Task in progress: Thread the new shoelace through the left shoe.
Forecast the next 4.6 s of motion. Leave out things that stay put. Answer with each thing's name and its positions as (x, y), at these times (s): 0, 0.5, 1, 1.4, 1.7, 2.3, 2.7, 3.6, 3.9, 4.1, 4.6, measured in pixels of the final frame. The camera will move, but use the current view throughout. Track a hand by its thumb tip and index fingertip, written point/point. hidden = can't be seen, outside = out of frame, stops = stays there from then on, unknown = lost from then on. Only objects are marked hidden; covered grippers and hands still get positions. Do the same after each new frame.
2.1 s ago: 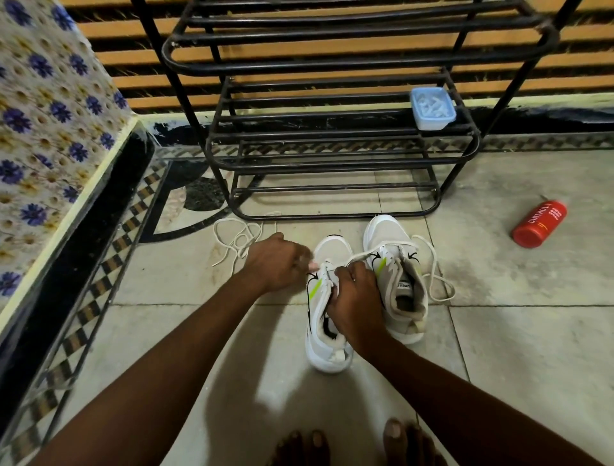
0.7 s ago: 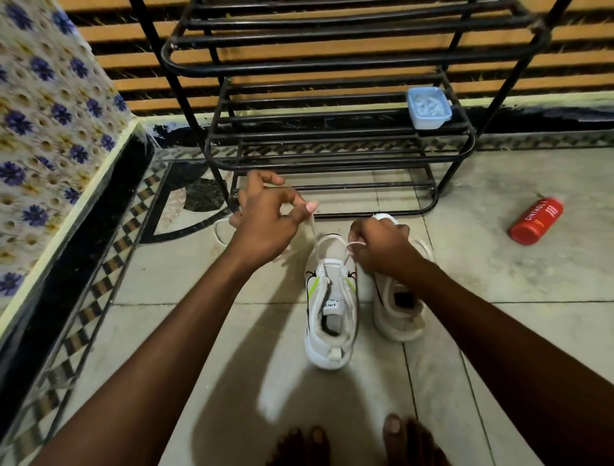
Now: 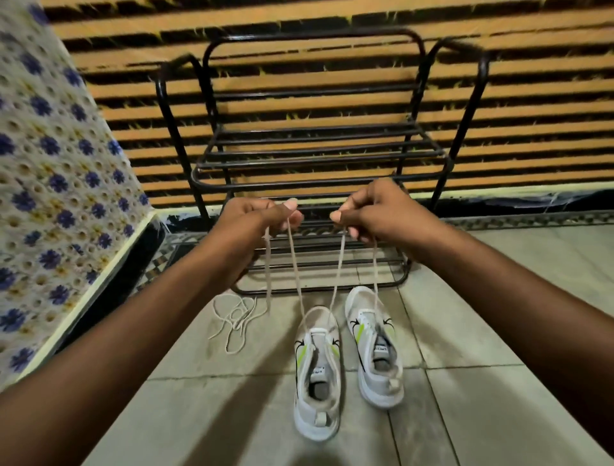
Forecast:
white shoelace: (336, 283) (339, 241) (340, 194) (340, 157) (334, 138) (325, 141) (325, 143) (334, 234) (328, 314) (311, 335) (292, 349)
left hand: (297, 202)/(296, 228) (263, 111)/(302, 126) (255, 27)/(279, 19) outside outside outside outside (274, 81)/(285, 86) (299, 223)/(301, 227) (293, 273)/(293, 271) (282, 333)/(289, 332)
right hand: (333, 214)/(341, 230) (374, 127)/(335, 110) (349, 18)/(339, 48) outside outside outside outside (345, 73)/(338, 88) (333, 204)/(331, 213) (335, 257)/(328, 247) (320, 342)/(317, 335)

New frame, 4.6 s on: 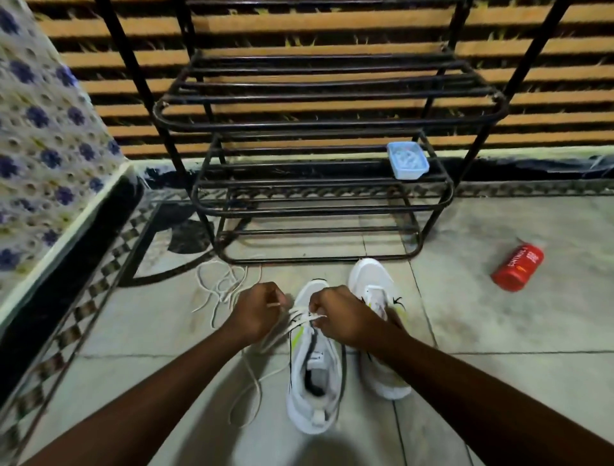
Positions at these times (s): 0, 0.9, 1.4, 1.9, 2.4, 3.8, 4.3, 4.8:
white shoelace: (286, 329) (259, 381) (263, 375) (279, 350) (293, 321) outside outside outside
white sneaker with green stripes: (315, 357) (315, 358) (314, 358) (313, 360) (334, 355) stops
left hand: (275, 309)/(284, 310) (300, 316)/(295, 314) (285, 306)/(282, 311) (278, 301)/(282, 300) (286, 213)/(293, 238) unknown
right hand: (319, 322)/(315, 313) (321, 340)/(326, 330) (337, 355)/(331, 338) (326, 335)/(330, 323) (365, 225)/(351, 195) unknown

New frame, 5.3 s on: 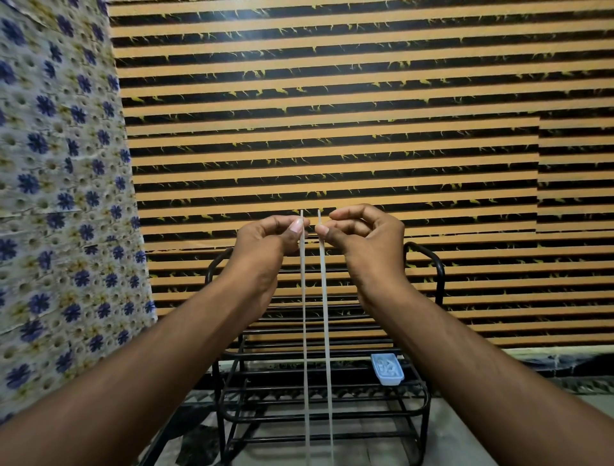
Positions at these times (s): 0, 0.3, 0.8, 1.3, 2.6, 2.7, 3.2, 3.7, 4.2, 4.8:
white shoelace: (327, 341) (326, 342) (330, 356) (331, 455) outside outside outside outside outside outside
left hand: (301, 226)/(308, 223) (304, 226)/(311, 223) (294, 236)/(305, 233) (300, 354)/(308, 361) outside outside (330, 424)/(332, 428) outside outside outside
right hand: (322, 228)/(334, 215) (321, 228)/(333, 215) (328, 243)/(337, 228) (342, 325)/(341, 324) (336, 446)/(335, 443) (338, 444)/(338, 442) (349, 436)/(348, 435) (345, 446)/(344, 445) (344, 452)/(343, 450) (346, 464)/(345, 462)

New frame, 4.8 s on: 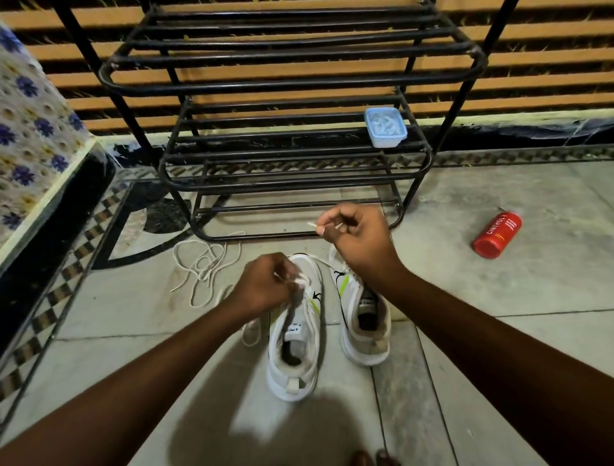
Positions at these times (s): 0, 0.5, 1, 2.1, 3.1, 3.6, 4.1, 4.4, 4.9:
white shoelace: (312, 259) (278, 271) (276, 268) (275, 268) (279, 282) (286, 281) (309, 256) (294, 281) (280, 278)
left hand: (293, 288)/(295, 280) (283, 301)/(283, 297) (281, 297)/(285, 297) (283, 295)/(286, 288) (258, 279)/(261, 274) (282, 266)/(281, 277) (288, 271)/(307, 266) (282, 284)/(292, 279) (259, 261)/(262, 266)
right hand: (321, 227)/(320, 225) (308, 280)/(302, 274) (299, 284)/(293, 282) (291, 286)/(288, 281) (313, 317)/(302, 300) (313, 321)/(301, 302) (309, 318)/(300, 300) (306, 311)/(300, 300) (306, 308)/(299, 301)

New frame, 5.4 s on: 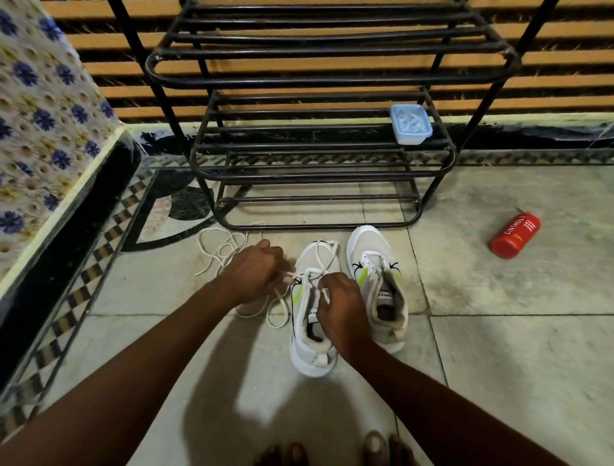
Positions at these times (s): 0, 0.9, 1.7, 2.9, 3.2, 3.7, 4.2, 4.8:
white shoelace: (291, 279) (277, 281) (302, 276) (259, 285) (256, 291) (280, 291) (282, 274) (305, 271)
left hand: (287, 272)/(291, 270) (252, 223)/(261, 237) (293, 281)/(290, 280) (209, 313)/(213, 316) (194, 316)/(198, 324) (282, 268)/(284, 270) (264, 283)/(267, 285) (300, 273)/(292, 273)
right hand: (325, 299)/(318, 289) (330, 301)/(320, 289) (326, 296)/(320, 288) (343, 232)/(334, 233) (341, 233)/(333, 236) (302, 277)/(289, 249) (315, 230)/(308, 231) (317, 285)/(324, 276)

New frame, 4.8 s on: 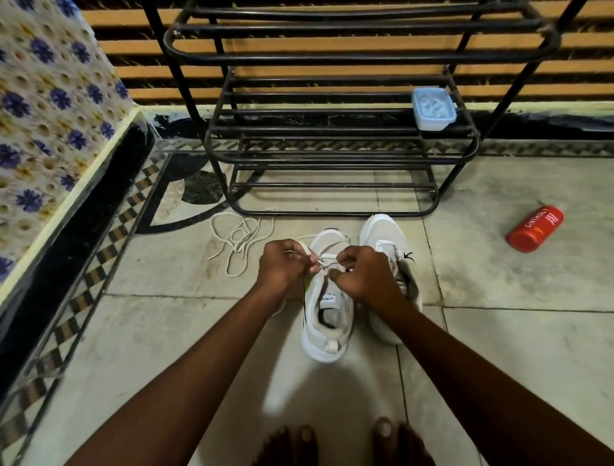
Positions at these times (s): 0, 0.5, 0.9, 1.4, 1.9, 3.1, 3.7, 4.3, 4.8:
white shoelace: (319, 258) (320, 253) (322, 257) (325, 258) (324, 257) (332, 250) (342, 255) (335, 257) (329, 256)
left hand: (313, 260)/(305, 259) (335, 263)/(326, 268) (332, 264)/(327, 271) (335, 270)/(323, 274) (335, 269)/(324, 272) (329, 270)/(337, 274) (333, 272)/(335, 270) (320, 268)/(330, 264) (328, 275)/(326, 261)
right hand: (330, 272)/(337, 264) (348, 275)/(348, 264) (352, 278)/(351, 264) (353, 278)/(351, 262) (349, 278)/(348, 262) (349, 277)/(349, 263) (346, 275)/(346, 264) (356, 270)/(348, 261) (348, 259)/(340, 259)

